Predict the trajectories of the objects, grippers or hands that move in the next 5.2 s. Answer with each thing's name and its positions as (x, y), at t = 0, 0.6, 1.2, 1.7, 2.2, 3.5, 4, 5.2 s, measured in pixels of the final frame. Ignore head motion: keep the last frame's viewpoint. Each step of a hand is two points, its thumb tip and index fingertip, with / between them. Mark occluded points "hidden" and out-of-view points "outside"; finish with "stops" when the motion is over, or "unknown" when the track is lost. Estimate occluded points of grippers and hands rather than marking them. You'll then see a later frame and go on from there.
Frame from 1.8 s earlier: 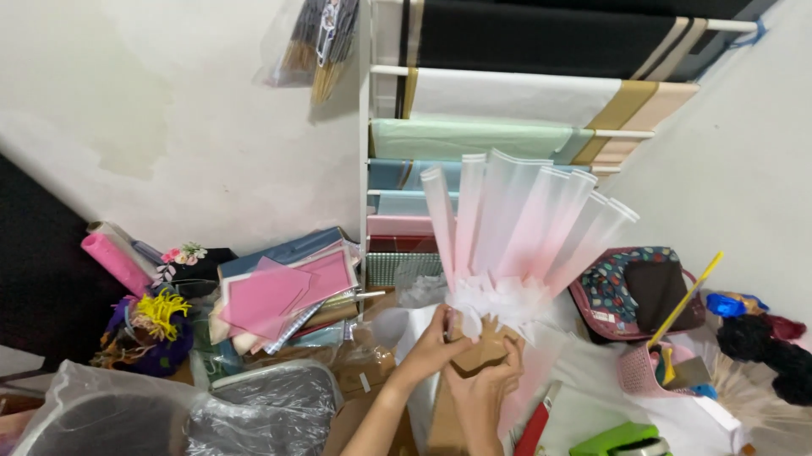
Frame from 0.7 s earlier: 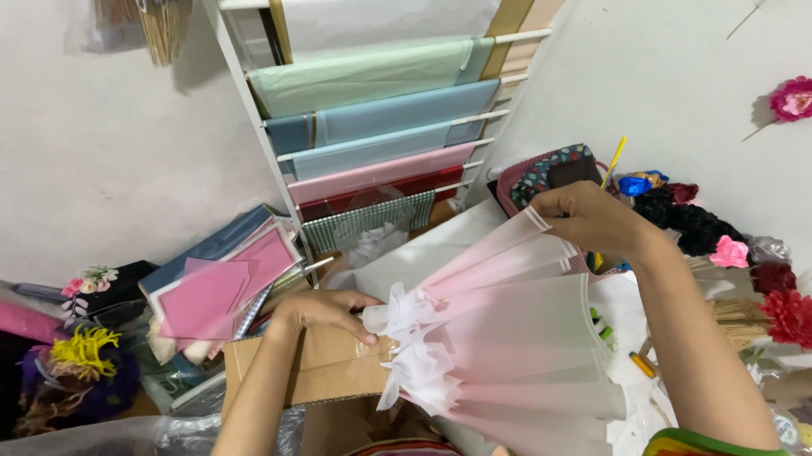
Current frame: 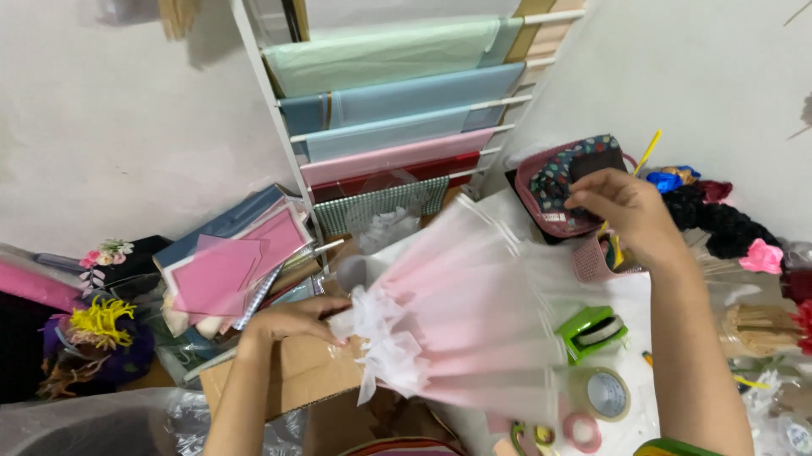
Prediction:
pink and white paper bouquet wrap on cardboard base: (393, 339) (356, 261) (464, 273) (454, 267) (450, 272) (435, 275) stops
folded pink ombre wrapping sheet: hidden (484, 301) (530, 295) (417, 273) (382, 283) (393, 249) (394, 247) (370, 279)
left hand: (344, 344)/(363, 306) (362, 281)/(352, 284) (467, 289)/(435, 286) (431, 322)/(425, 315) (401, 310)/(388, 303) (412, 295)/(403, 296) (415, 296)/(408, 300) (418, 298)/(418, 297)
right hand: (578, 195)/(573, 191) (479, 338)/(499, 337) (528, 343)/(543, 325) (424, 346)/(425, 329) (420, 330)/(459, 301) (416, 339)/(425, 306) (421, 341)/(426, 304) (432, 330)/(424, 303)

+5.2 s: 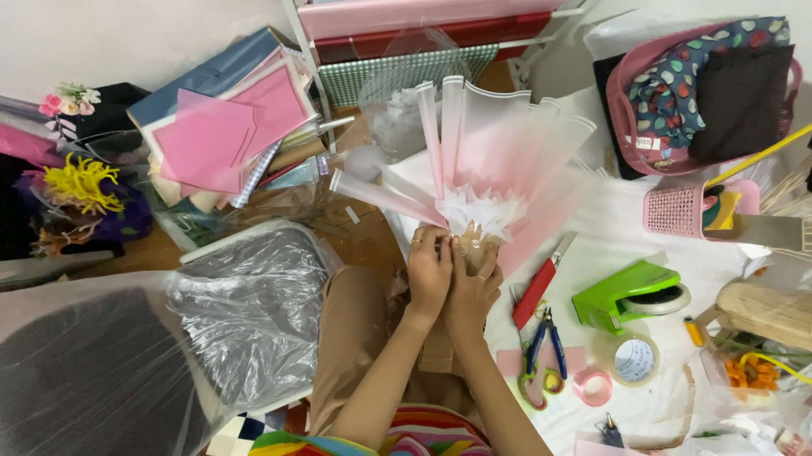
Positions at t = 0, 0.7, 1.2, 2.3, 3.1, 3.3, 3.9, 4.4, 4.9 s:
pink and white paper bouquet wrap on cardboard base: (478, 213) (478, 217) (439, 188) (563, 184) (590, 219) (574, 212) (538, 213) (537, 205) (517, 217)
folded pink ombre wrapping sheet: (387, 200) (387, 203) (335, 200) (549, 250) (661, 278) (650, 275) (621, 278) (601, 265) (590, 272)
left hand: (447, 237)/(447, 237) (452, 234)/(437, 226) (414, 214)/(403, 197) (500, 233)/(490, 180) (523, 257)/(527, 210) (510, 252)/(517, 209) (490, 256)/(501, 215) (471, 249)/(484, 210) (451, 260)/(460, 217)
right hand: (456, 272)/(452, 240) (466, 273)/(499, 253) (453, 240)/(466, 213) (517, 246)/(552, 219) (640, 285)/(636, 271) (686, 305)/(685, 294) (769, 348)/(787, 341) (725, 334)/(715, 339) (730, 334)/(724, 321)

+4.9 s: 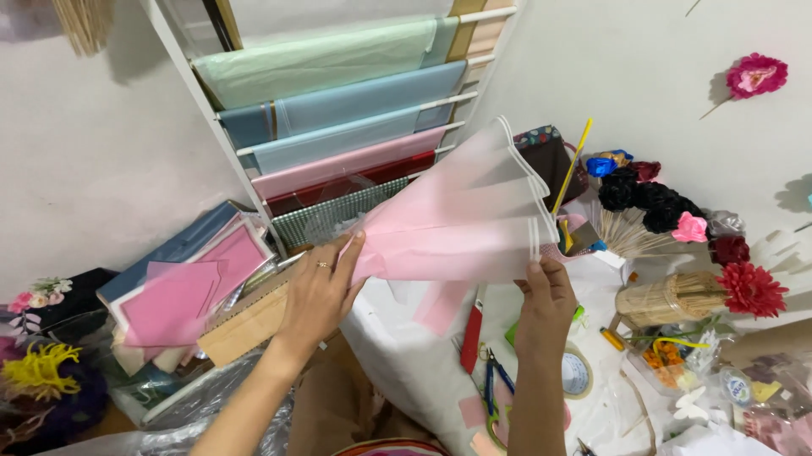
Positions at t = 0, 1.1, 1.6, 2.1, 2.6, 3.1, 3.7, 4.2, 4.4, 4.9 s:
pink and white paper bouquet wrap on cardboard base: (387, 225) hidden hidden (376, 236) (426, 221) (452, 205) (448, 220) (433, 223) (428, 220) (418, 219)
folded pink ombre wrapping sheet: (444, 251) hidden hidden hidden (375, 181) (426, 164) (427, 181) (424, 205) (420, 206) (416, 202)

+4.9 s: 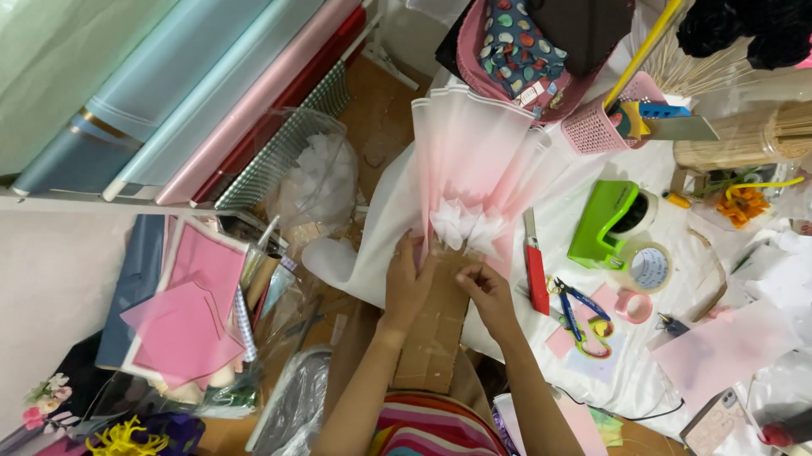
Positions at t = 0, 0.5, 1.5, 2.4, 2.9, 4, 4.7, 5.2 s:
pink and white paper bouquet wrap on cardboard base: (463, 231) (447, 236) stops
folded pink ombre wrapping sheet: (426, 171) (386, 181) (392, 184) (372, 196) (377, 195) (367, 201) stops
left hand: (437, 248)/(422, 239) (408, 244)/(403, 241) (409, 260)/(403, 242) (414, 262)/(415, 260) (417, 264)/(418, 258) (427, 267)/(420, 256) (425, 268)/(406, 257) (427, 270)/(408, 262)
right hand: (453, 274)/(456, 277) (449, 273)/(452, 274) (440, 273)/(444, 272) (436, 275)/(439, 277) (431, 273)/(435, 274) (421, 260)/(428, 262) (422, 260)/(433, 269) (411, 256)/(433, 267)

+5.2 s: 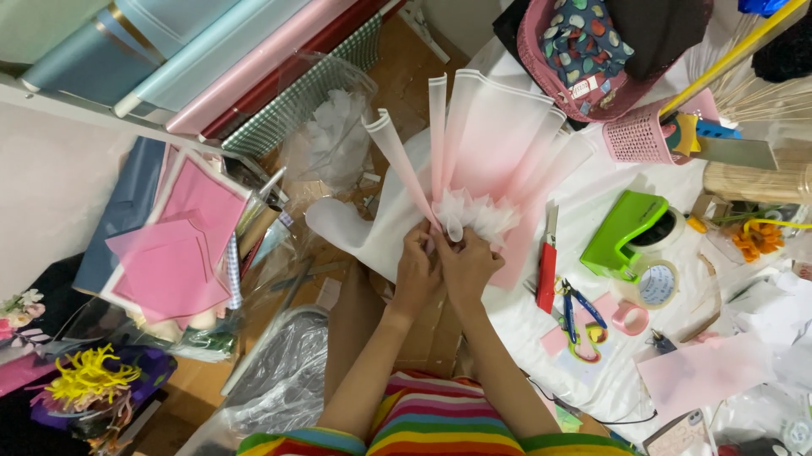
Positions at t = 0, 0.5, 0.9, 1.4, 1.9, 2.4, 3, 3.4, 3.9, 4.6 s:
pink and white paper bouquet wrap on cardboard base: (473, 220) (473, 220) (473, 220) (473, 218) (475, 220) (494, 220) (477, 165) (532, 92) (600, 137) (597, 153)
folded pink ombre wrapping sheet: (401, 171) (397, 172) (404, 168) (405, 167) (411, 166) (435, 168) (493, 232) (599, 222) (666, 242) (633, 258)
left hand: (450, 249)/(433, 237) (447, 249)/(434, 229) (442, 246)/(434, 228) (441, 244)/(433, 224) (441, 244)/(432, 224) (458, 242)/(447, 206) (438, 236)/(426, 167) (437, 160)/(491, 101) (494, 174)/(582, 121) (510, 178)/(594, 149)
right hand: (431, 232)/(451, 247) (439, 239)/(452, 248) (443, 240)/(453, 248) (447, 243)/(455, 247) (465, 250)/(487, 257) (489, 251)/(490, 244) (520, 274)/(537, 281) (646, 326)/(660, 312) (715, 318)/(711, 318) (673, 276)/(681, 271)

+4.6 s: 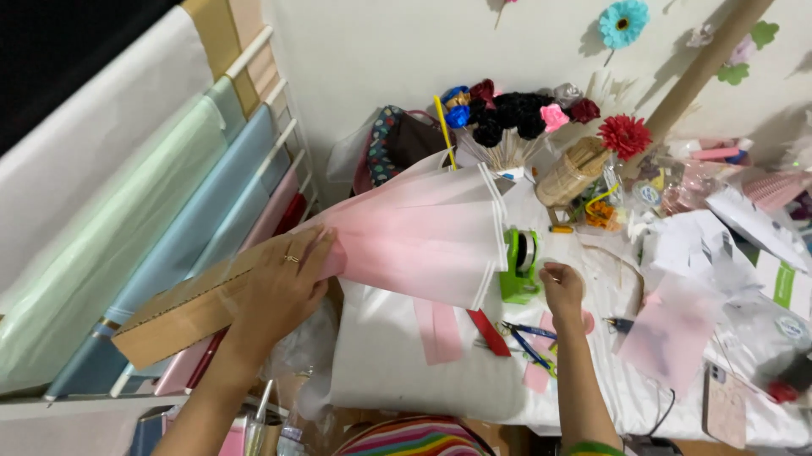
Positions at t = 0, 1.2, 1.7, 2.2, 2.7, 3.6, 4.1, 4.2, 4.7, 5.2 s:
pink and white paper bouquet wrap on cardboard base: (349, 234) (403, 260) (403, 265) (437, 282) (441, 297) (447, 298) (444, 303) stops
folded pink ombre wrapping sheet: (412, 269) (466, 303) (484, 327) (511, 371) (523, 382) (511, 384) (506, 387) (506, 383) (509, 392) (513, 394)
left hand: (325, 268)/(334, 234) (382, 290)/(395, 261) (375, 295)/(397, 268) (404, 313)/(439, 285) (423, 323)/(441, 306) (438, 320)/(437, 324) (439, 320)/(434, 329) (437, 318)/(433, 326) (425, 310)/(437, 338) (439, 333)/(441, 350)
right hand: (541, 270)/(545, 264) (545, 300)/(546, 299) (587, 268)/(584, 268) (573, 240)/(576, 231) (457, 307)/(464, 294) (467, 292)/(463, 284) (465, 289)/(468, 292) (463, 287)/(465, 289) (466, 284)/(455, 274) (458, 300)/(448, 272)

